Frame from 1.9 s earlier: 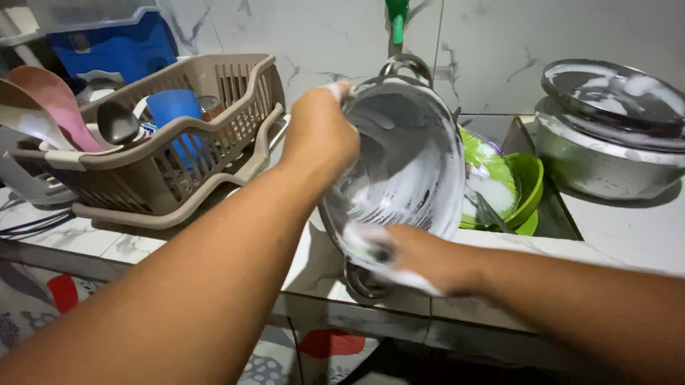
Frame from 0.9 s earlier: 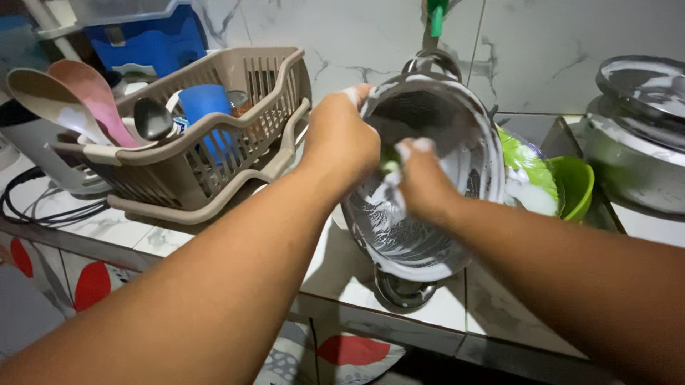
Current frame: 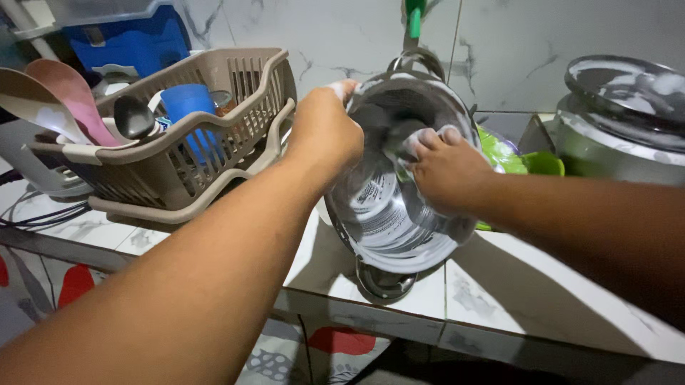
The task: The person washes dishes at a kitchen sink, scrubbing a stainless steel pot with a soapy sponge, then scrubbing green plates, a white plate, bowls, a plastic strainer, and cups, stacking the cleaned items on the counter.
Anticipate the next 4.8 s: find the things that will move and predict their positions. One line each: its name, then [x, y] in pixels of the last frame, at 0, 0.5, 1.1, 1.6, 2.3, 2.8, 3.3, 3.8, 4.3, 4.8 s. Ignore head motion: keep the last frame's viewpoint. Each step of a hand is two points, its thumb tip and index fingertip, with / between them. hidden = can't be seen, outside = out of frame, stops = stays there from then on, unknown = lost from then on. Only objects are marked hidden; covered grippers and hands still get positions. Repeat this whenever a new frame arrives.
stainless steel pot: [400, 173] [411, 179] [418, 187] [404, 187] [411, 178] [400, 171] [414, 178] [420, 176] [415, 177] [399, 169]
soapy yellow-green sponge: [409, 155] [367, 223] [378, 245] [419, 175] [405, 191] [372, 225] [371, 217] [434, 211] [401, 241] [351, 245]
left hand: [340, 128]/[358, 87] [352, 120]/[366, 82] [363, 132]/[390, 92] [347, 137]/[367, 94] [346, 128]/[363, 90] [332, 125]/[346, 82] [351, 132]/[367, 90] [365, 126]/[391, 83] [356, 127]/[377, 79] [331, 145]/[339, 101]
right hand: [433, 205]/[419, 180] [417, 247]/[403, 226] [384, 264]/[387, 258] [446, 227]/[446, 207] [400, 224]/[403, 199] [386, 223]/[387, 212] [397, 269]/[386, 258] [455, 248]/[418, 224] [451, 276]/[426, 259] [354, 276]/[331, 237]

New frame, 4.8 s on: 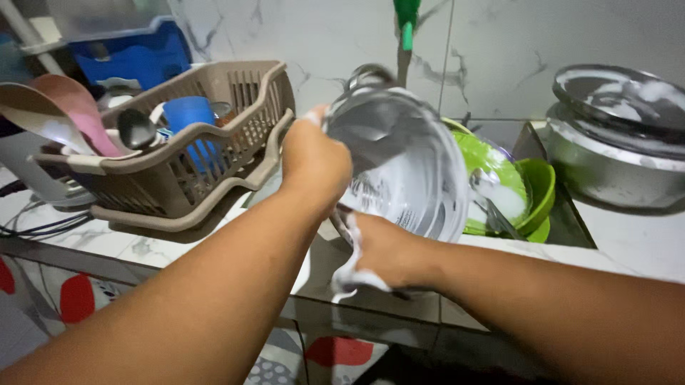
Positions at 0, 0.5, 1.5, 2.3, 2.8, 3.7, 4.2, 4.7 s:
stainless steel pot: [394, 173] [372, 189] [344, 182] [332, 187] [326, 178] [345, 180] [341, 183] [339, 185]
soapy yellow-green sponge: [348, 248] [409, 117] [400, 108] [371, 114] [352, 170] [402, 116] [390, 115] [397, 117]
left hand: [328, 150]/[336, 107] [317, 182]/[319, 169] [361, 102]/[345, 119] [350, 105]/[348, 116] [350, 80]/[342, 104] [357, 95]/[362, 94] [362, 90]/[361, 115] [366, 98]/[369, 107]
right hand: [350, 279]/[329, 240] [395, 159]/[384, 143] [393, 118]/[380, 100] [378, 130]/[374, 111] [375, 184]/[367, 173] [386, 116]/[382, 117] [376, 113]/[373, 113] [378, 121]/[375, 118]

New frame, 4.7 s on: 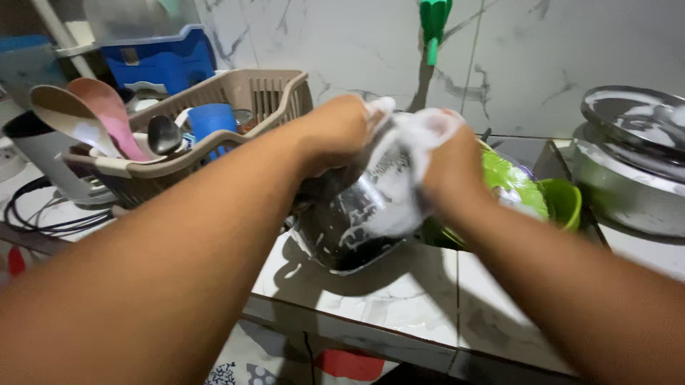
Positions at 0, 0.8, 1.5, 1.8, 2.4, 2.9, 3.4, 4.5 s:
stainless steel pot: [356, 199] [358, 193] [373, 182] [371, 190] [347, 193] [343, 193] [332, 198] [339, 190]
soapy yellow-green sponge: [417, 134] [411, 126] [436, 117] [440, 146] [411, 152] [414, 159] [380, 180] [403, 146]
left hand: [387, 113]/[389, 123] [377, 96]/[376, 110] [313, 217]/[321, 178] [342, 166]/[346, 150] [358, 125]/[353, 129] [351, 125]/[348, 129] [345, 126]/[343, 133] [374, 123]/[358, 132]
right hand: [399, 137]/[395, 133] [393, 124]/[395, 120] [441, 129]/[418, 120] [425, 136]/[416, 136] [407, 163]/[413, 162] [425, 177]/[420, 162] [401, 186]/[408, 171] [393, 150]/[398, 132]

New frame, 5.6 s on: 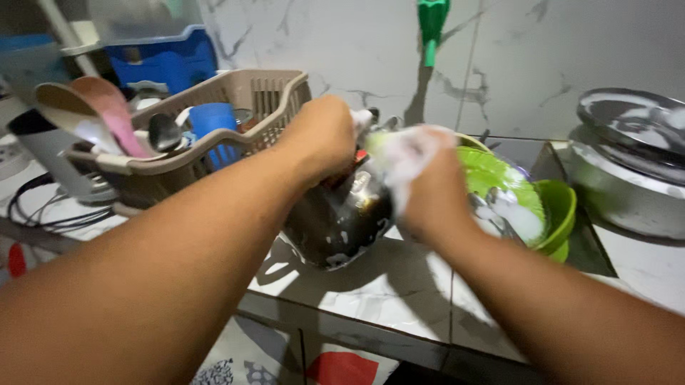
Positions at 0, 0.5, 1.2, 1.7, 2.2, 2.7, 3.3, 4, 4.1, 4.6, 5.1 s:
stainless steel pot: [340, 201] [336, 197] [339, 198] [346, 188] [342, 192] [357, 180] [344, 192] [327, 194] [324, 191] [339, 194] [332, 194]
soapy yellow-green sponge: [387, 150] [372, 131] [388, 127] [424, 144] [409, 132] [409, 127] [417, 147] [389, 146] [354, 172] [386, 118] [387, 123]
left hand: [369, 122]/[356, 131] [347, 132]/[356, 119] [368, 114]/[356, 129] [359, 108]/[352, 118] [352, 117]/[358, 117] [316, 157]/[321, 159] [339, 119]/[346, 123] [328, 125]/[345, 121] [330, 112]/[349, 110] [361, 111]/[379, 99] [349, 121]/[377, 97]
right hand: [398, 146]/[402, 148] [374, 123]/[383, 120] [388, 136]/[391, 125] [411, 143]/[409, 143] [397, 136]/[397, 134] [406, 120]/[406, 122] [411, 133]/[402, 134] [393, 157]/[400, 164] [377, 188]/[373, 169] [379, 122]/[378, 117] [385, 148]/[383, 128]

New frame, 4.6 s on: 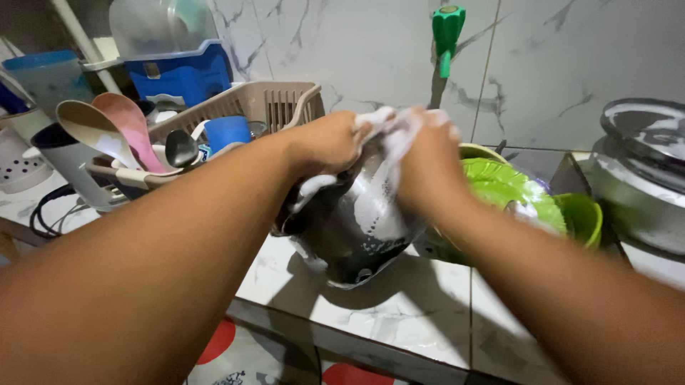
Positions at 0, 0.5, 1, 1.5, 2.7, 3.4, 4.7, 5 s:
soapy yellow-green sponge: [401, 135] [402, 139] [435, 150] [422, 140] [412, 185] [423, 160] [408, 149] [411, 173]
left hand: [376, 128]/[395, 115] [364, 137]/[392, 113] [375, 136]/[386, 136] [359, 131]/[382, 117] [395, 155]/[368, 164] [396, 155]/[389, 162] [382, 163]/[376, 173] [384, 165]/[378, 174]
right hand: [394, 138]/[393, 133] [400, 163]/[398, 144] [417, 152]/[409, 156] [403, 127]/[406, 125] [418, 216]/[418, 181] [423, 178]/[409, 157] [408, 176]/[395, 150] [416, 188]/[404, 166]

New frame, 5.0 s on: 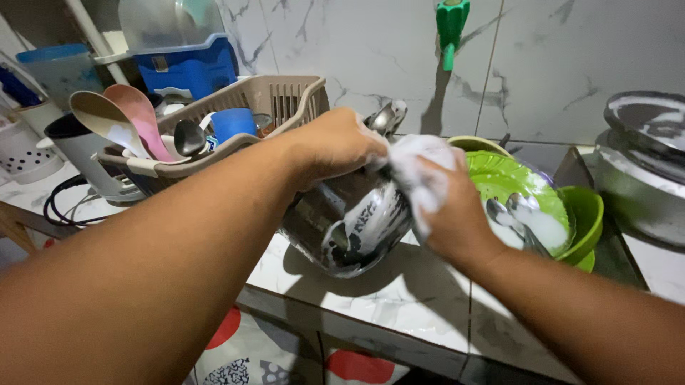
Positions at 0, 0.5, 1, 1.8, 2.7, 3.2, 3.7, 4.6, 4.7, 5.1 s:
stainless steel pot: [347, 205] [344, 205] [355, 206] [351, 200] [340, 200] [344, 194] [335, 198] [341, 199] stops
soapy yellow-green sponge: [412, 166] [389, 192] [422, 148] [389, 186] [379, 174] [355, 215] [374, 173] [391, 149] [413, 147] [390, 134]
left hand: [385, 156]/[380, 166] [381, 152]/[376, 163] [372, 185]/[374, 177] [365, 156]/[377, 140] [376, 124]/[357, 143] [372, 122]/[355, 141] [368, 118]/[343, 173] [374, 120]/[352, 148] [374, 121]/[350, 153] [377, 134]/[373, 132]
right hand: [417, 181]/[405, 159] [421, 222]/[394, 197] [414, 157]/[402, 146] [390, 212]/[378, 200] [390, 209]/[374, 175] [382, 253]/[354, 219] [395, 212]/[385, 174] [400, 179]/[383, 151] [405, 167]/[386, 138] [389, 153]/[388, 114]

